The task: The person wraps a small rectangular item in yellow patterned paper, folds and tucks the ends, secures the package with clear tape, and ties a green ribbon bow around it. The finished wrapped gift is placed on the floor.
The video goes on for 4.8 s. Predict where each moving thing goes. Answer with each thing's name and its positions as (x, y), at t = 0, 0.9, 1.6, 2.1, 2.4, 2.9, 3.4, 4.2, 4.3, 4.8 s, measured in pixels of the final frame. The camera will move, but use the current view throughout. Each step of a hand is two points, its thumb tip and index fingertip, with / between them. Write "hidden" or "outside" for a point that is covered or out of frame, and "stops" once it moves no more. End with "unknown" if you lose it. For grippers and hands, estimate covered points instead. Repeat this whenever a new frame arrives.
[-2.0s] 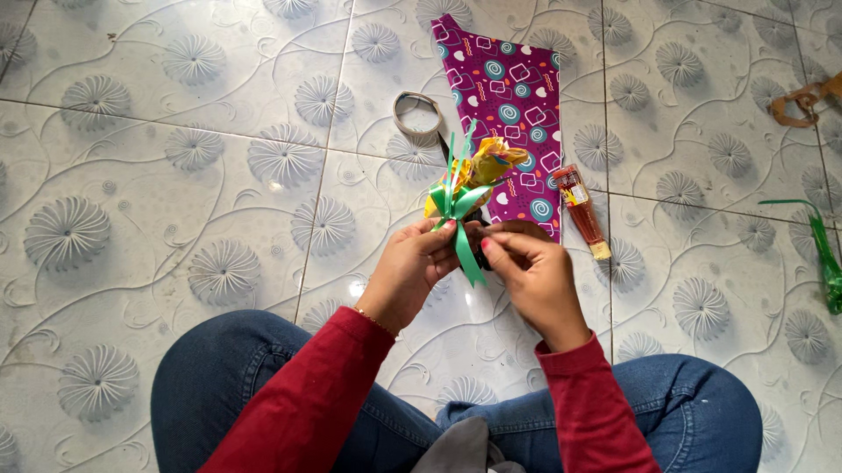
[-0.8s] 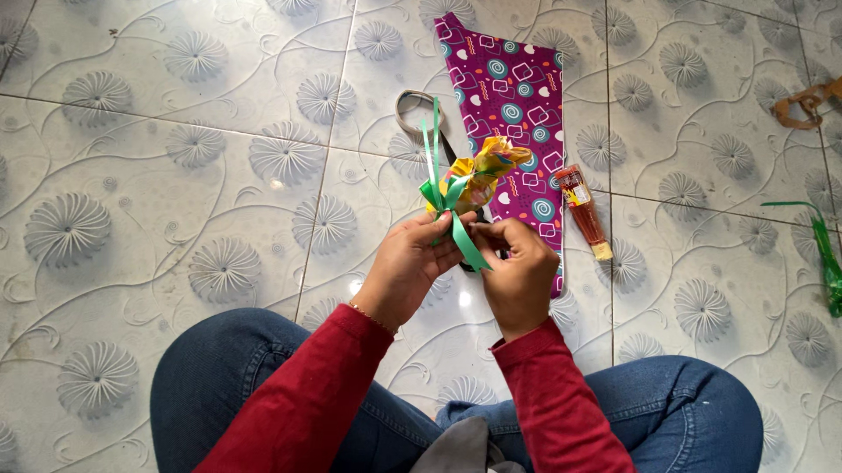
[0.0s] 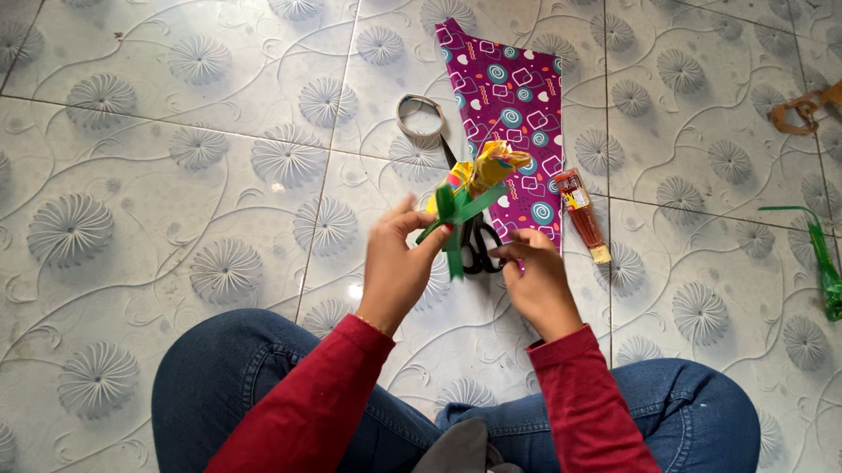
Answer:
green ribbon bow: (455, 217) (472, 215) (469, 221) (486, 238) (489, 239) (470, 186) (467, 164) (419, 139) (412, 134) (399, 157)
yellow wrapped gift: (471, 180) (471, 180) (471, 180) (471, 180) (471, 180) (471, 180) (473, 161) (411, 183) (406, 182) (397, 210)
left hand: (445, 229)/(436, 218) (400, 226)/(408, 211) (411, 209)/(422, 186) (486, 255)/(478, 227) (483, 256)/(470, 218) (466, 211)/(451, 180) (470, 181)/(464, 157) (415, 157)/(411, 147) (407, 154)/(403, 146) (396, 174)/(390, 178)
right hand: (504, 252)/(496, 243) (463, 227)/(472, 202) (488, 232)/(479, 216) (496, 252)/(498, 234) (503, 260)/(502, 253) (486, 200)/(492, 184) (477, 178)/(488, 166) (432, 157)/(431, 149) (425, 153)/(424, 146) (406, 171)/(408, 179)

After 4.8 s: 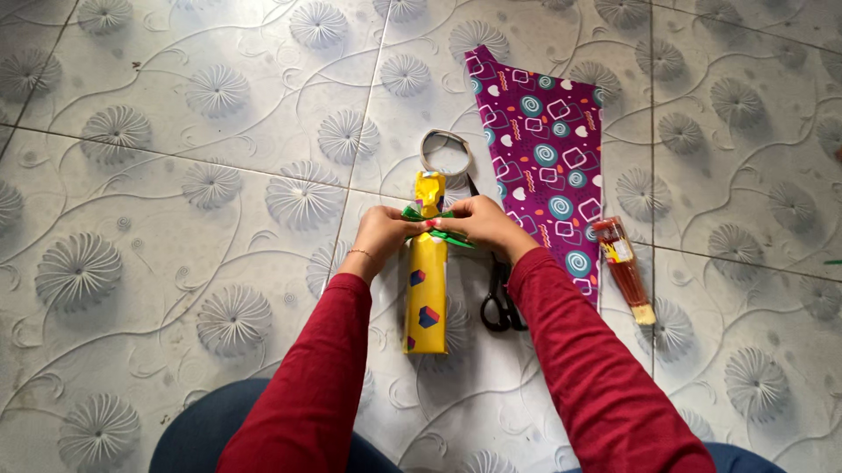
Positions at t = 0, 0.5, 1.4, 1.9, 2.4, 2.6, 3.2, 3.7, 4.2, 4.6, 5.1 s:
green ribbon bow: (429, 219) (434, 218) (441, 241) stops
yellow wrapped gift: (426, 273) (427, 270) (433, 300) stops
roll of clear tape: (446, 156) (446, 156) (466, 133) (456, 222) (459, 258) (453, 257) (450, 258) (430, 235) (456, 258) (453, 250) (461, 259)
left hand: (428, 225)/(421, 228) (429, 222)/(424, 217) (428, 166)/(434, 166) (461, 223)/(467, 218) (434, 232)/(442, 251) (422, 215)/(423, 238) (461, 226)/(437, 248) (394, 195)/(395, 231) (441, 210)/(440, 226) (423, 199)/(430, 210) (457, 215)/(452, 230)
right hand: (437, 224)/(440, 229) (446, 210)/(446, 219) (475, 151)/(473, 148) (481, 224)/(477, 214) (499, 256)/(472, 241) (495, 265)/(473, 254) (486, 249)/(478, 256) (480, 249)/(459, 247) (494, 249)/(472, 232) (500, 255)/(477, 251) (489, 250)/(472, 259)

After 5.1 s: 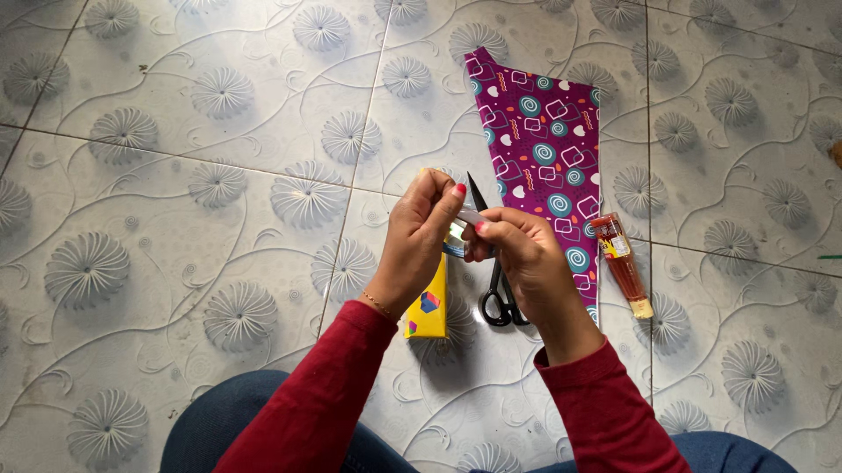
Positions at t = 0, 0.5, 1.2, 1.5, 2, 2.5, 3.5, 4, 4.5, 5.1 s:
roll of clear tape: (459, 233) (448, 223) (461, 222) (447, 219) (446, 217) (450, 215) (437, 219) (455, 229) (444, 220) (447, 223)
left hand: (457, 189)/(452, 204) (420, 172)/(430, 186) (425, 185)/(441, 200) (407, 186)/(414, 215) (408, 183)/(415, 215) (409, 181)/(420, 212) (384, 190)/(440, 199) (423, 183)/(434, 211) (410, 188)/(419, 218) (415, 195)/(424, 217)
right hand: (487, 225)/(470, 234) (477, 216)/(453, 217) (502, 228)/(478, 223) (489, 239)/(471, 226) (486, 238)/(470, 239) (493, 223)/(487, 236) (478, 226)/(459, 223) stops

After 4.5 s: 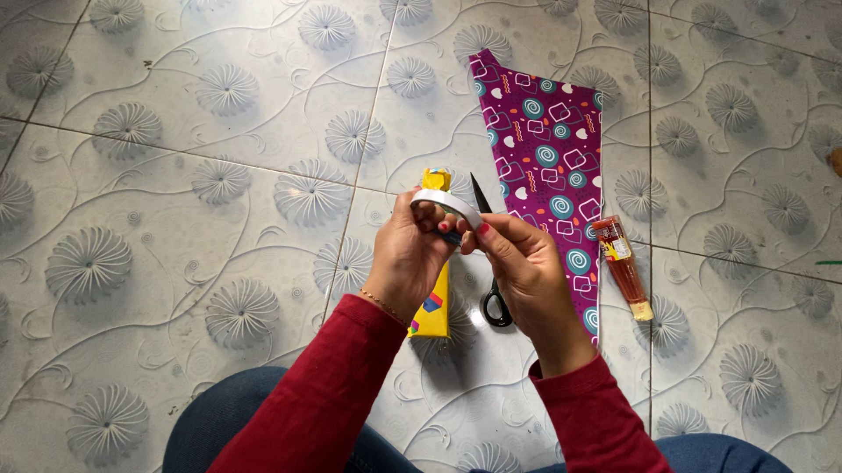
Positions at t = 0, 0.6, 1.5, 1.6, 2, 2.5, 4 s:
roll of clear tape: (446, 218) (449, 221) (471, 232) (473, 231) (485, 239) stops
left hand: (412, 186)/(420, 216) (417, 193)/(425, 216) (457, 189)/(459, 216) (451, 184)/(454, 213) (466, 204)/(470, 218) (457, 224)/(458, 228) (462, 221)/(461, 232)
right hand: (486, 230)/(467, 222) (487, 229)/(466, 221) (503, 223)/(483, 217) (511, 225)/(486, 217) (538, 224)/(519, 219) (537, 220)/(516, 216) (534, 212)/(510, 215)

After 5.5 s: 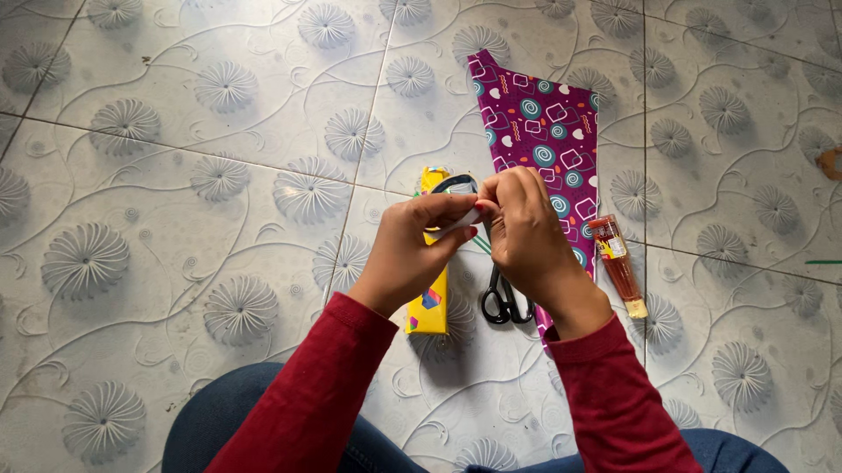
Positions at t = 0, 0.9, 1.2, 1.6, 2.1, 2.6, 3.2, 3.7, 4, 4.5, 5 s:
roll of clear tape: (451, 205) (497, 249) (498, 292) (485, 291) (486, 302) (485, 300) (455, 283) (452, 281) (455, 284) (456, 299) (456, 299)
black scissors: (497, 276) (497, 276) (497, 276) (497, 276) (497, 276) (493, 242) (559, 264) (548, 280) (548, 281) (535, 235) (525, 209)
left hand: (470, 232)/(479, 202) (493, 270)/(509, 207) (505, 263)/(501, 251) (503, 260)/(507, 226) (501, 249)/(504, 221) (500, 260)/(498, 208) (472, 245)/(475, 201) (474, 256)/(482, 209) (471, 259)/(482, 208) (465, 244)/(487, 199) (475, 214)/(489, 201)
right hand: (483, 200)/(490, 195) (516, 211)/(523, 203) (532, 206)/(547, 195) (518, 207)/(525, 199) (520, 195)/(520, 183) (489, 301)/(510, 282) (578, 325)/(590, 321) (574, 338)/(584, 329) (577, 336)/(578, 328) (533, 281)/(546, 271) (486, 211)/(481, 205)

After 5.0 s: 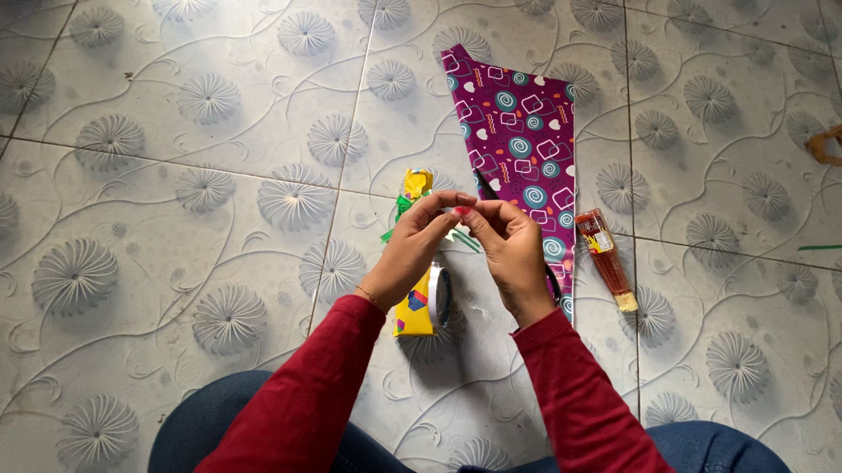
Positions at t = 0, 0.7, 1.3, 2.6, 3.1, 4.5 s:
left hand: (456, 214)/(470, 200) (462, 215)/(467, 200) (470, 224)/(485, 227) (475, 223)/(490, 219) (486, 230)/(495, 226) (456, 231)/(465, 237)
right hand: (467, 211)/(463, 205) (497, 236)/(479, 221) (486, 219)/(483, 210) (488, 240)/(489, 226) (490, 233)/(496, 216) (479, 246)/(467, 234)

